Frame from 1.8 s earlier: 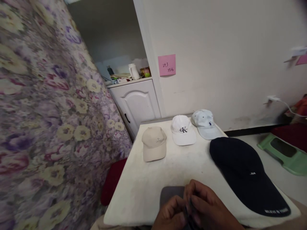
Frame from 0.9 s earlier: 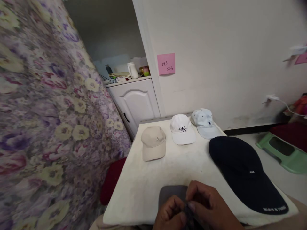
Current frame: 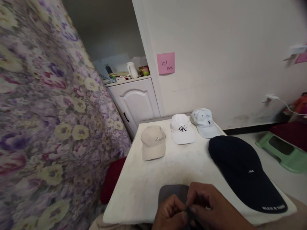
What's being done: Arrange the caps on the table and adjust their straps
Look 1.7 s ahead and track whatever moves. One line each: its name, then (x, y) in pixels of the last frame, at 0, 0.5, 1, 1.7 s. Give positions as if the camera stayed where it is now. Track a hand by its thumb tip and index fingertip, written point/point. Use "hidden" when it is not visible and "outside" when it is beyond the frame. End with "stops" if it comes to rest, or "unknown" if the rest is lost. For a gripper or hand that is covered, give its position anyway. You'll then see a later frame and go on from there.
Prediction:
left hand: (188, 216)/(184, 218) (195, 221)/(187, 221) (191, 214)/(185, 217) (187, 213)/(182, 215)
right hand: (192, 212)/(190, 211) (201, 217)/(195, 214) (195, 209)/(191, 207) (189, 228)/(181, 212)

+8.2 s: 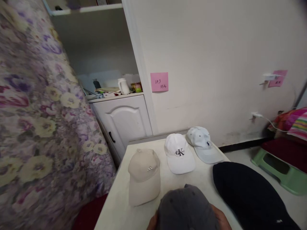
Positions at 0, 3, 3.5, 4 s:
gray cap with "Always" lettering: (186, 212) (194, 229) outside outside

